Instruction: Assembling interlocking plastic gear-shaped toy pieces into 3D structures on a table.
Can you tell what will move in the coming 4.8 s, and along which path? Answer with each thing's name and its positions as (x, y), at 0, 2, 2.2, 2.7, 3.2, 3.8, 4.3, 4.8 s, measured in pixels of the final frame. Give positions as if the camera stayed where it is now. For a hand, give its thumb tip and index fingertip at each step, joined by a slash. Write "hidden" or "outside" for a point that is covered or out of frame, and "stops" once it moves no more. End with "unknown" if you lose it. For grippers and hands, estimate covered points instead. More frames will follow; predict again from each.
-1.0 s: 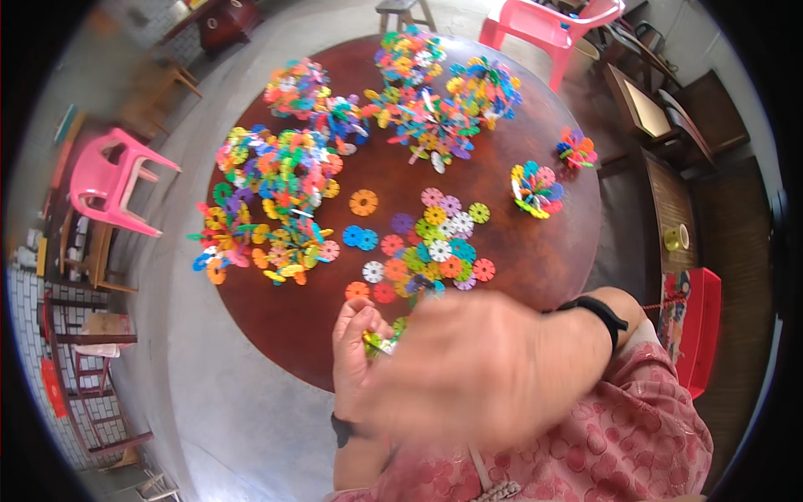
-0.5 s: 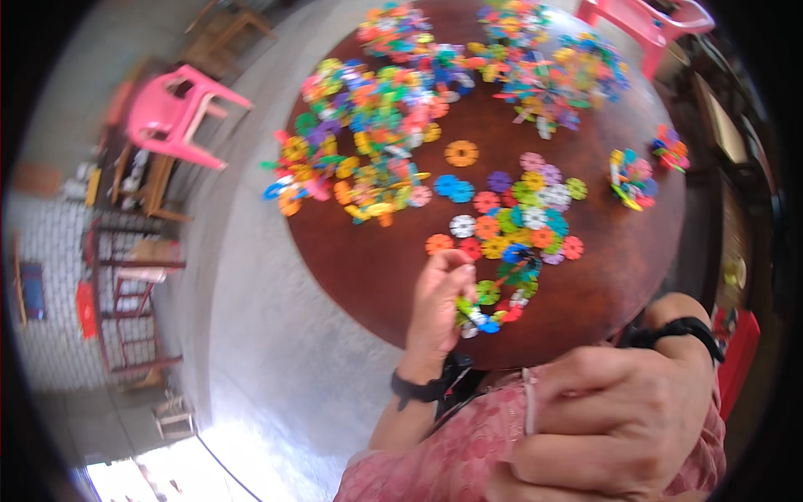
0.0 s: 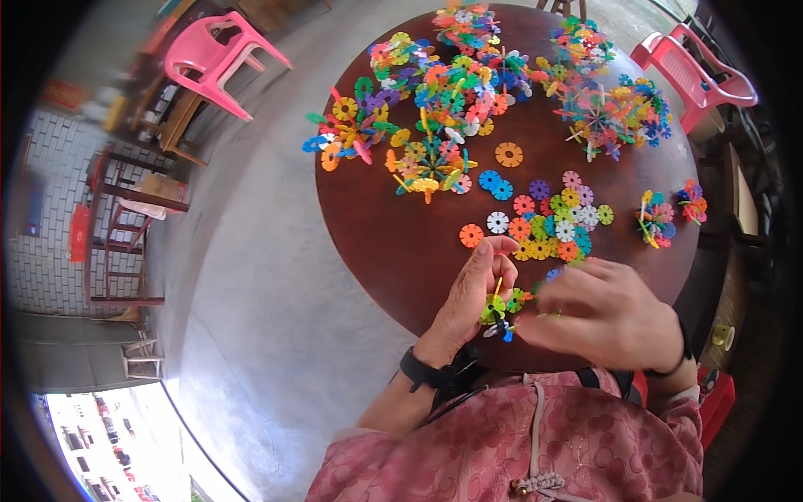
multicolored chain of gear pieces: (504, 311) (558, 369) (557, 343) (549, 310) (526, 278) (562, 298) (574, 313) (561, 288)
yellow gear piece: hidden hidden (647, 260) (559, 208) (553, 203) stops
left hand: (487, 239)/(517, 248) (546, 368)/(555, 357) (539, 314)/(546, 321) (528, 263)/(540, 278) (502, 242)/(518, 262) (552, 352)/(552, 333) (571, 372)/(562, 348) (561, 326)/(561, 287)
right hand: (562, 347)/(539, 331) (603, 374)/(617, 364) (652, 258)/(655, 256) (567, 215)/(575, 211) (535, 293)/(551, 274) (555, 340)/(568, 333) (575, 364)/(593, 355) (598, 284)/(603, 272)

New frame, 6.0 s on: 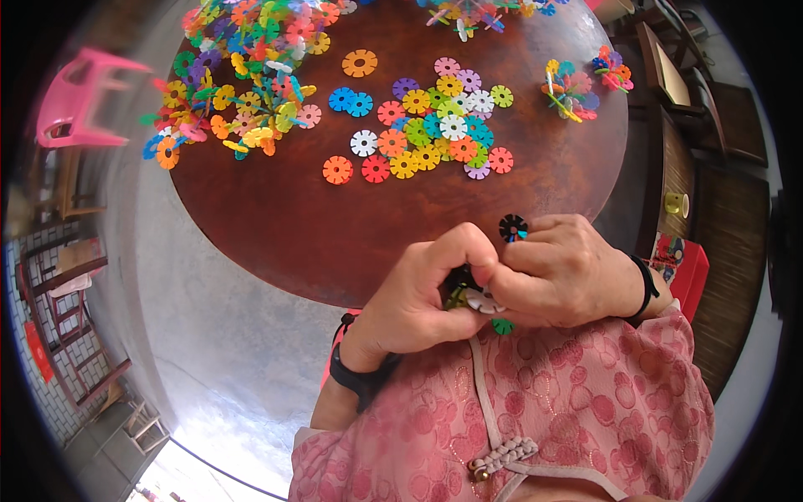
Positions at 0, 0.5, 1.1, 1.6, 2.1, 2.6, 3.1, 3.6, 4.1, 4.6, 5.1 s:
multicolored chain of gear pieces: (479, 294) (471, 269) (503, 305) (500, 260) (473, 279) (469, 260) (485, 229) (472, 256) (504, 260) (465, 238) (465, 254)
white gear piece: hidden hidden (497, 271) (457, 218) (418, 205) (382, 193) (351, 184) (340, 141) stops
dark blue gear piece: hidden hidden hidden (485, 205) (463, 236) (448, 215) (451, 184) (427, 217) (392, 191) (356, 167) (353, 182)
lime green gear piece: hidden hidden hidden hidden (470, 236) (460, 212) (473, 179) (439, 210) (476, 222) (440, 211) (443, 220)
red gear piece: hidden hidden hidden hidden hidden hidden (499, 178) (488, 186) (478, 193) (468, 199) (461, 212)
left hand: (479, 309)/(477, 275) (487, 280)/(468, 239) (477, 301)/(469, 285) (491, 247)/(454, 200) (453, 219)/(457, 213) (441, 197)/(444, 197) (369, 167)/(379, 166) (450, 217)/(436, 187) (443, 242)/(453, 224) (410, 194)/(392, 146) (442, 221)/(434, 209)
right hand: (503, 292)/(517, 278) (496, 265)/(498, 252) (524, 272)/(530, 259) (467, 229)/(474, 196) (462, 253)/(445, 213) (454, 229)/(413, 177) (482, 205)/(484, 171) (453, 214)/(462, 197) (484, 224)/(492, 212) (457, 223)/(463, 194) (464, 227)/(457, 189)

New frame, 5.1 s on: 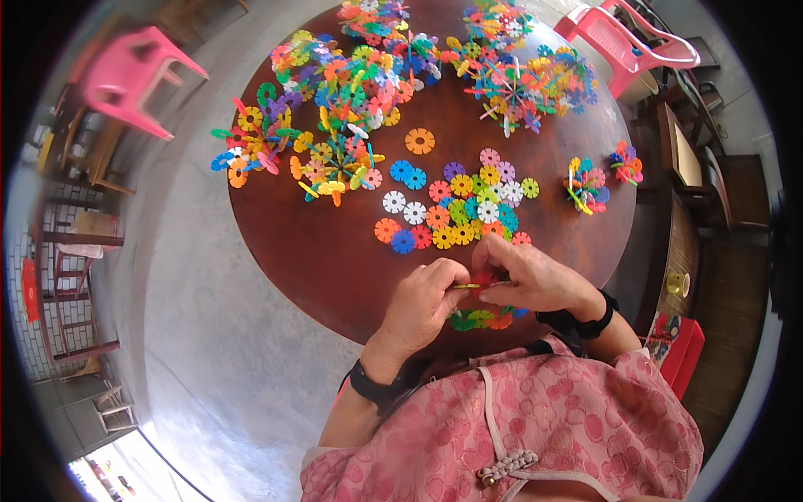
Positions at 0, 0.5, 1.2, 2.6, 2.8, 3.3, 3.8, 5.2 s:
multicolored chain of gear pieces: (482, 316) (475, 318) (485, 292) (582, 320) (583, 321) (577, 329) (568, 339) hidden
lime green gear piece: (469, 286) (455, 293) hidden (421, 262) stops
red gear piece: (483, 282) (473, 284) (498, 274) (599, 294) (600, 295) (592, 305) (586, 324) hidden
white gear piece: hidden hidden hidden (614, 300) (616, 301) (608, 312) (602, 329) hidden
left hand: (467, 288)/(463, 277) (474, 290)/(455, 280) (443, 257)/(439, 247) unknown
right hand: (484, 294)/(483, 263) (474, 301)/(471, 270) (496, 298)/(500, 267) (600, 310)/(594, 279) (601, 310)/(596, 278) (592, 319)/(588, 285) (584, 336)/(581, 301) unknown

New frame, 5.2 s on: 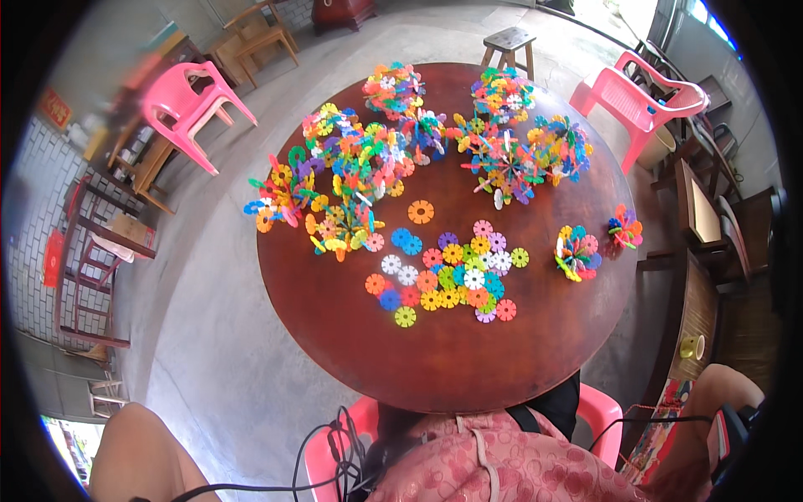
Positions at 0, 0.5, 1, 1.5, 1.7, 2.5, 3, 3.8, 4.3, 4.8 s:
multicolored chain of gear pieces: hidden hidden (645, 428) (495, 366) (489, 378) (476, 372) (499, 378) (471, 350) (478, 370) (486, 358)
red gear piece: hidden hidden hidden (490, 348) (487, 355) hidden hidden hidden (453, 313) (453, 313)
white gear piece: hidden hidden hidden (501, 341) (501, 352) (483, 345) (494, 356) hidden hidden hidden

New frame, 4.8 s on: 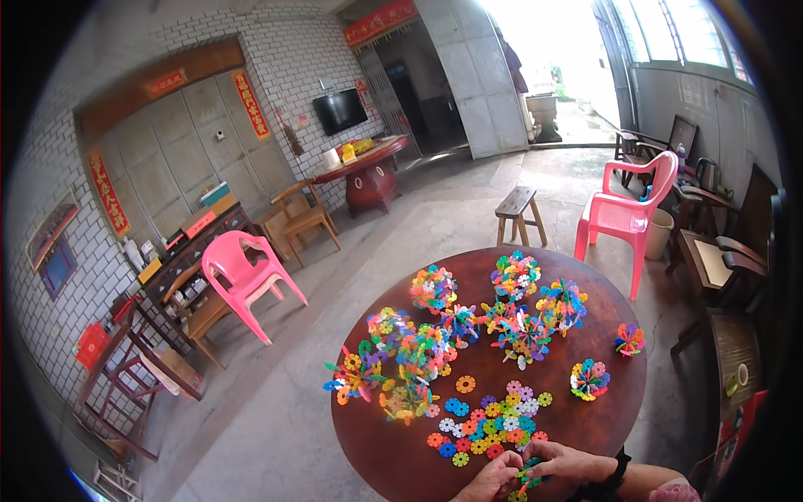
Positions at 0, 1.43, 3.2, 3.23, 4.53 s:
left hand: (517, 469)/(523, 463) (510, 455)/(502, 442) (516, 469)/(515, 475) (513, 469)/(512, 475) (520, 476)/(522, 471)
right hand: (525, 470)/(522, 462) (534, 449)/(527, 438) (532, 473)/(541, 445) (535, 466)/(543, 440) (524, 473)/(520, 459)

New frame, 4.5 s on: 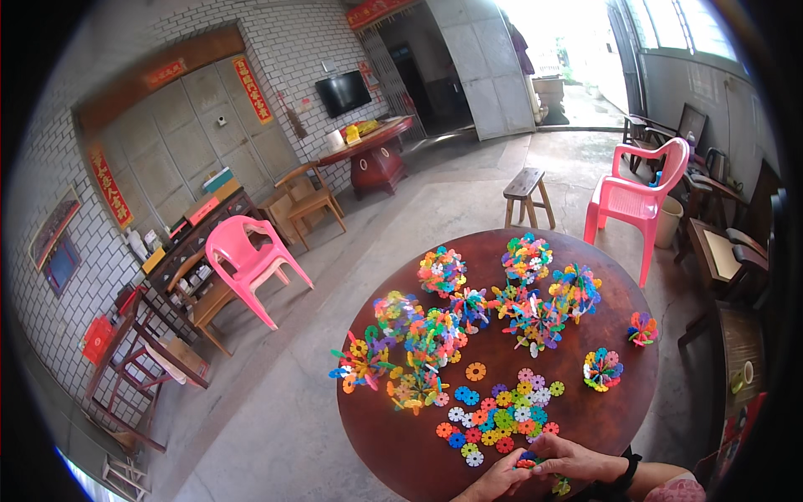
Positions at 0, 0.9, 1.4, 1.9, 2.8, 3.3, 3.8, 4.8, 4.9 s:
multicolored chain of gear pieces: (534, 464) (562, 459) (530, 469) (537, 480) (545, 490) (542, 494) (526, 477) (553, 480) (556, 479)
left hand: (530, 469)/(532, 463) (497, 445)/(505, 454) (531, 453)/(528, 453) (527, 448)/(521, 448) (538, 473)/(532, 463) (529, 483)/(531, 467) (529, 485)/(536, 473) (527, 471)/(531, 457) (529, 472)/(532, 456)
right hand: (534, 465)/(530, 451) (551, 447)/(552, 449) (532, 468)/(532, 455) (524, 479)/(525, 465) (530, 480)/(534, 478) (534, 491)/(537, 484) (532, 487)/(541, 478) (533, 469)/(537, 464) (536, 460)/(535, 464)

